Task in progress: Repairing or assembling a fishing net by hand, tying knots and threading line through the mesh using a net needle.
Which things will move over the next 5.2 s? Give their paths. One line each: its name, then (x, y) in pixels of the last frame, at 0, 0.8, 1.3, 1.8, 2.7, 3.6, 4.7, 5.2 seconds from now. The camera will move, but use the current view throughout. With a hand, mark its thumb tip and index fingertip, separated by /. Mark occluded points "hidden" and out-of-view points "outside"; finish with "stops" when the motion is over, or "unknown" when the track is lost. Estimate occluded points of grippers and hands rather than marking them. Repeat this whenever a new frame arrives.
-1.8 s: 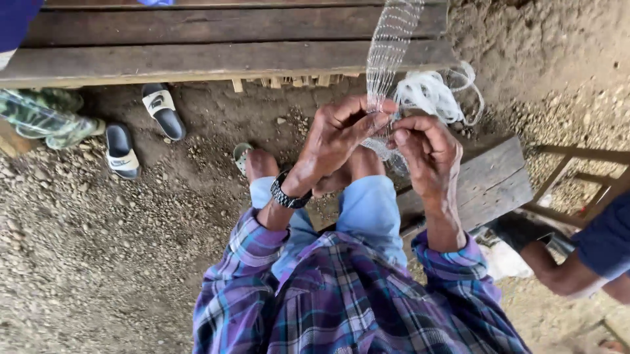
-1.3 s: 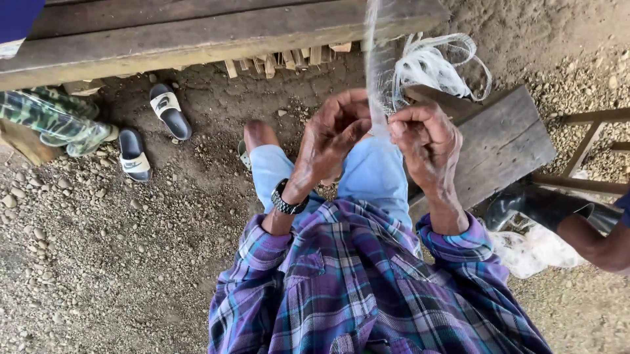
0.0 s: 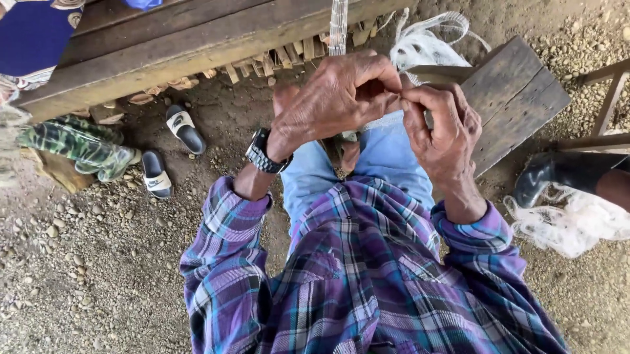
white mesh fishing net: (394, 79) (390, 39) outside outside outside outside outside outside
dark curved knife: hidden (450, 135) (447, 139) (531, 98) hidden (548, 59) stops
left hand: (404, 98)/(398, 93) (378, 25)/(373, 21) unknown
right hand: (410, 92)/(408, 92) (454, 132)/(463, 130) (431, 148)/(446, 158) (517, 117)/(522, 117) outside outside outside outside

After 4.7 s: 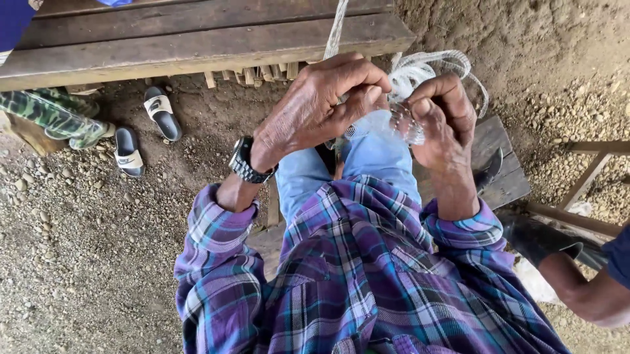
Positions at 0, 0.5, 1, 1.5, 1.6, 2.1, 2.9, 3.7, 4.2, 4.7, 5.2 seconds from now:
white mesh fishing net: (396, 93) (377, 117) (365, 109) (365, 109) (368, 104) (378, 102) (382, 109) (431, 97) (450, 98) (449, 93) (457, 100)
left hand: (374, 88)/(387, 89) (364, 134)/(364, 138) (349, 123)/(357, 129) (349, 122)/(349, 135) (351, 125)/(352, 136) (365, 131)/(364, 137) (363, 126)/(372, 125) (433, 132)/(418, 139) (439, 134)/(433, 139) (443, 139)/(442, 138) (432, 121)/(445, 121)
right hand: (417, 105)/(415, 103) (403, 126)/(401, 121) (359, 142)/(371, 137) (359, 143)/(359, 136) (373, 142)/(371, 120) (389, 124)/(384, 123) (400, 137)/(403, 135) (443, 152)/(445, 145) (439, 131)/(445, 139) (450, 129)/(448, 132) (471, 130)/(465, 132)

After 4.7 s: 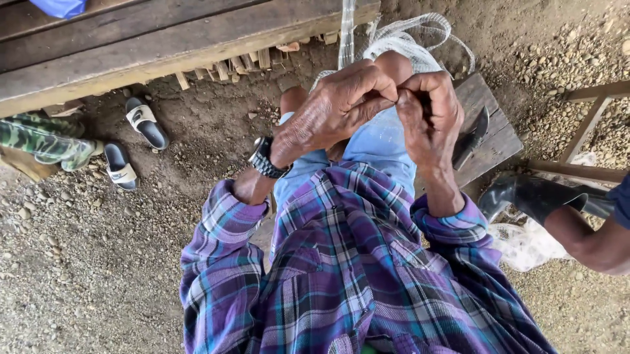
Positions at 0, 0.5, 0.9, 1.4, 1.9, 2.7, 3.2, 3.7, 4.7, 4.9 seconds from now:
white mesh fishing net: (394, 51) (405, 57) (397, 56) (388, 50) (396, 49) (389, 52) stops
left hand: (390, 101)/(391, 101) (380, 84)/(395, 83) (386, 83)/(383, 87) (379, 98)/(380, 99) (386, 102)/(394, 100) (379, 85)/(374, 90) (377, 94)/(368, 96) (381, 99)/(387, 98) (377, 86)/(373, 92) (369, 82)/(367, 92)
right hand: (406, 91)/(406, 95) (426, 89)/(422, 92) (418, 98)/(412, 97) (395, 91)/(400, 96) (404, 94)/(407, 99) (412, 95)/(411, 97) (385, 95)/(396, 97) (398, 88)/(401, 93) (390, 105)/(393, 97) (383, 100)/(390, 89)

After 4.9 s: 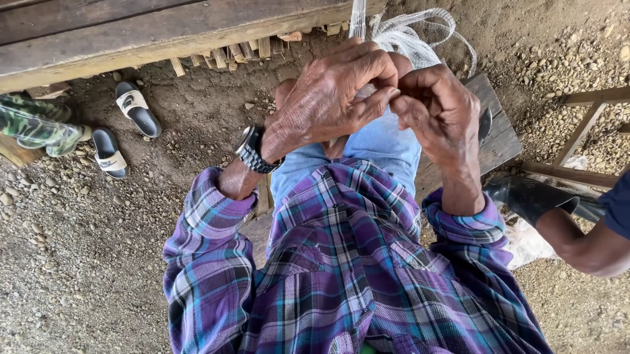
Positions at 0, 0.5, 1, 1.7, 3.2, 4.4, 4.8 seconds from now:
white mesh fishing net: (404, 49) (404, 48) (427, 59) (426, 58) (435, 57) (428, 49) (424, 49)
left hand: (383, 83)/(381, 93) (397, 104)/(397, 102) (410, 75)/(410, 62) (417, 80)/(403, 89) (417, 69)/(416, 62) (424, 79)/(420, 88) (425, 82)/(415, 86)
right hand: (396, 102)/(402, 90) (415, 90)/(415, 97) (431, 101)/(428, 96) (438, 104)/(437, 97) (445, 106)/(436, 103) (398, 113)/(412, 117) (428, 86)/(434, 89)

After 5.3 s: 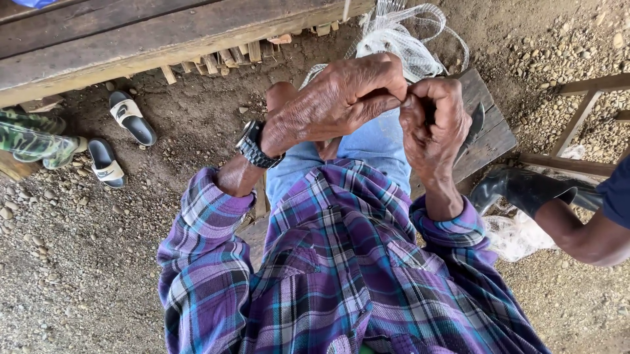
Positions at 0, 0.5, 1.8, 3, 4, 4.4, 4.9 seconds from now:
white mesh fishing net: (399, 47) (409, 56) (372, 54) (359, 54) (383, 47) (406, 37) (389, 27)
left hand: (394, 99)/(397, 104) (396, 84)/(413, 66) (354, 60)/(372, 72) (369, 91)/(374, 82) (439, 153)/(455, 133) (414, 99)/(426, 97) (401, 77)/(407, 86)
right hand: (416, 93)/(414, 99) (428, 101)/(423, 104) (412, 101)/(415, 99) (381, 102)/(383, 103) (407, 122)/(411, 117) (432, 111)/(435, 107) (432, 67)/(431, 73)

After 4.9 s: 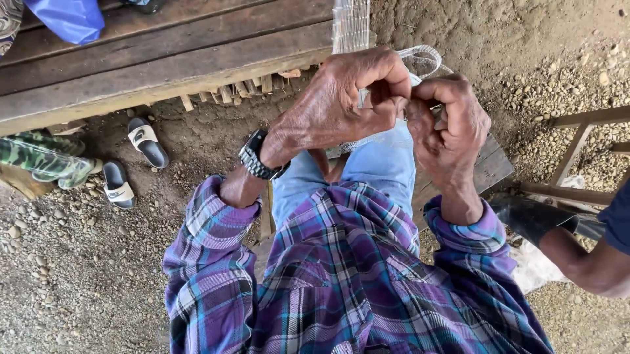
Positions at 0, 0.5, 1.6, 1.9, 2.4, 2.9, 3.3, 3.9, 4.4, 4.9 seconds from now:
white mesh fishing net: (384, 59) (398, 66) (409, 70) (410, 64) (407, 61) (409, 61) (413, 78) (412, 76) (405, 56) (403, 53)
left hand: (394, 97)/(399, 104) (403, 99)/(400, 106) (382, 71)/(392, 86) (384, 67)/(389, 78) (390, 71)/(382, 81) (409, 90)/(405, 92) (400, 71)/(409, 63) (393, 67)/(395, 74) (391, 67)/(388, 73) (402, 78)/(404, 87)
right hand: (422, 93)/(421, 97) (419, 91)/(418, 97) (437, 84)/(436, 83) (405, 98)/(405, 99) (408, 78)/(408, 83) (424, 85)/(422, 89) (434, 87)/(433, 83) (433, 91)/(432, 89) (416, 71)/(410, 74) (431, 73)/(421, 78)

